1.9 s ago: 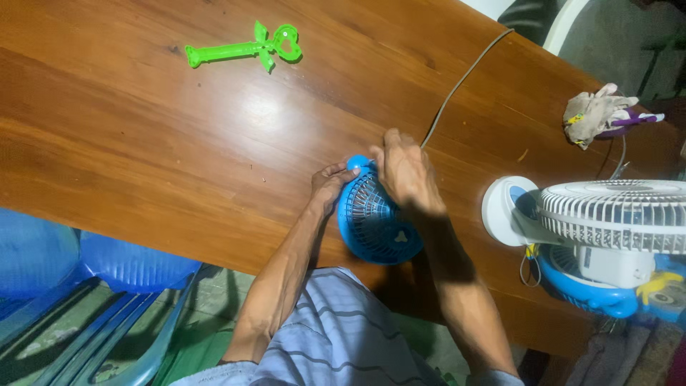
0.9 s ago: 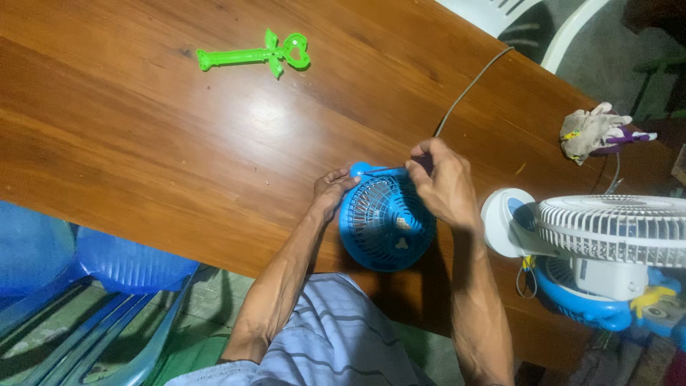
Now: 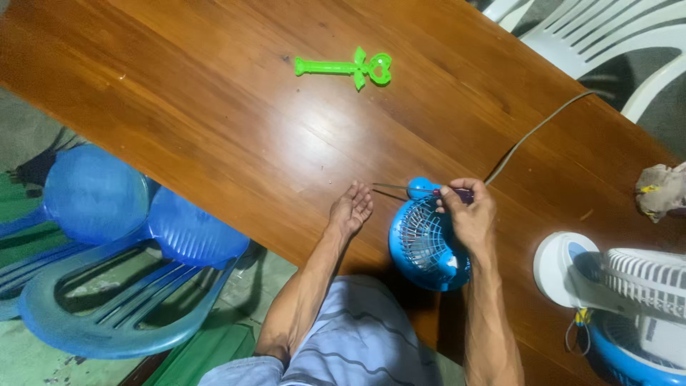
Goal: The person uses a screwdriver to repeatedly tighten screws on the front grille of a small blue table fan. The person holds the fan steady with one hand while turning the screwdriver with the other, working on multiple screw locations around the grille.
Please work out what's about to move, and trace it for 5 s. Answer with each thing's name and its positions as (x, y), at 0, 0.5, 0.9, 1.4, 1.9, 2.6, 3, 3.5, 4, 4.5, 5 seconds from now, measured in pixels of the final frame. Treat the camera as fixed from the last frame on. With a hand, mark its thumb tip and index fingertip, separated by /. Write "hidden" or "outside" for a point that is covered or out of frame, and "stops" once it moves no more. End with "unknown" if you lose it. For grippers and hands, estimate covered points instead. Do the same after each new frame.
small blue table fan: (434, 240) (434, 240) (434, 240) (434, 240) (445, 240) (447, 241) (445, 238) (432, 226) (429, 212) (428, 202) (428, 201)
purple-handled screwdriver: (436, 193) (457, 201) (510, 218) (569, 272) (572, 293) (540, 273) (506, 214) (480, 225) (462, 249) (465, 263) (484, 309)
left hand: (355, 183)/(362, 185) (335, 175)/(344, 179) (346, 180)/(352, 186) (402, 221)/(383, 213) (453, 268)/(414, 222) (479, 279)/(457, 229) (474, 278)/(462, 227) (428, 263)/(441, 206) (411, 237)/(392, 180) (395, 210)/(367, 188) (391, 229)/(392, 233)
right hand: (444, 188)/(450, 184) (468, 198)/(476, 195) (526, 214)/(533, 214) (604, 260)/(588, 261) (606, 288)/(590, 285) (547, 253)/(539, 253) (502, 209)/(502, 205) (476, 222)/(473, 221) (455, 245)/(458, 244) (460, 254)/(460, 258) (500, 306)/(496, 303)

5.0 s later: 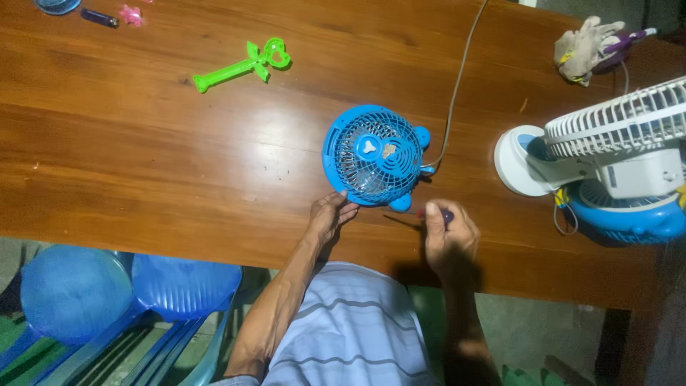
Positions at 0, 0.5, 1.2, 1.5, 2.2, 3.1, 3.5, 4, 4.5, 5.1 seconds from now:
purple-handled screwdriver: (422, 213) (393, 208) (375, 213) (375, 210) (369, 207) (377, 206) (372, 205) (370, 204) (373, 199) (375, 198)
right hand: (432, 203)/(433, 204) (398, 204)/(399, 205) (375, 217)/(382, 209) (377, 206)/(389, 206) (371, 209)/(380, 202) (383, 205)/(393, 200) (378, 201)/(391, 197) (370, 206)/(375, 197) (377, 198)/(386, 191) (380, 198)/(390, 190)

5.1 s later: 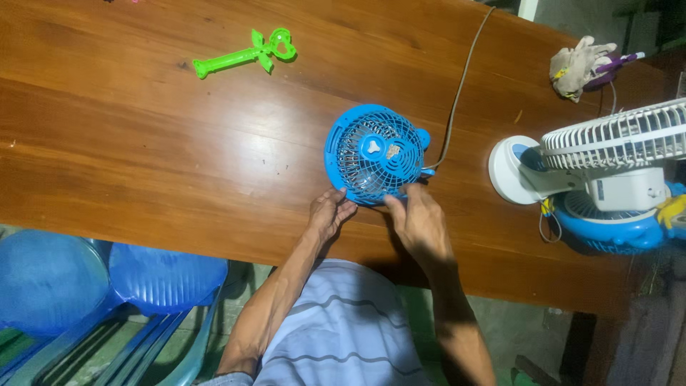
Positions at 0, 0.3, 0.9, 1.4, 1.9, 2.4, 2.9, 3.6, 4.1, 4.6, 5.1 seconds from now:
purple-handled screwdriver: (386, 200) (387, 201) (387, 202) (388, 206) (395, 215) (392, 212) (408, 212) (453, 216) (454, 207) (443, 206) (435, 204)
left hand: (344, 190)/(345, 192) (344, 190)/(346, 190) (342, 189)/(348, 192) (342, 190)/(350, 195) (345, 202)/(354, 211) (302, 182)/(306, 181) (290, 168)/(289, 168) (370, 215)/(367, 215) (388, 213)/(380, 210) (389, 210)/(376, 208) (393, 208)/(387, 208)
right hand: (391, 201)/(401, 194) (392, 202)/(399, 195) (392, 204)/(399, 198) (393, 208)/(397, 202) (400, 217)/(403, 212) (399, 215)/(402, 210) (412, 213)/(417, 208) (459, 211)/(469, 211) (459, 205)/(466, 205) (446, 204)/(457, 202) (429, 201)/(446, 205)

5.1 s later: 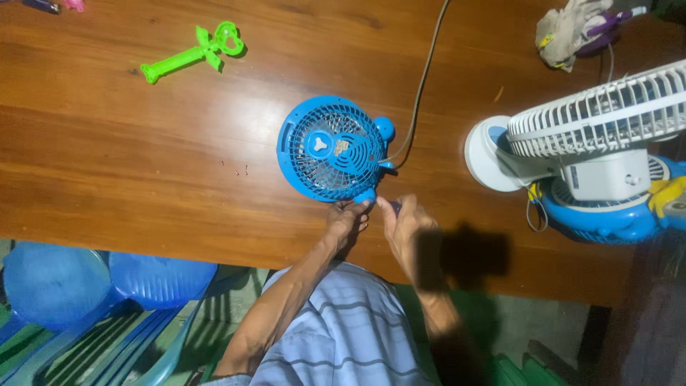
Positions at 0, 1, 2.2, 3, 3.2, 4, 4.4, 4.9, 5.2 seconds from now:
purple-handled screwdriver: (387, 205) (382, 208) (381, 209) (374, 213) (381, 211) stops
right hand: (380, 202)/(400, 205) (377, 206)/(393, 210) (379, 209)/(393, 207) (377, 217)/(387, 217) (378, 209)/(394, 209) (377, 213)/(388, 209) (379, 210)/(389, 204) stops

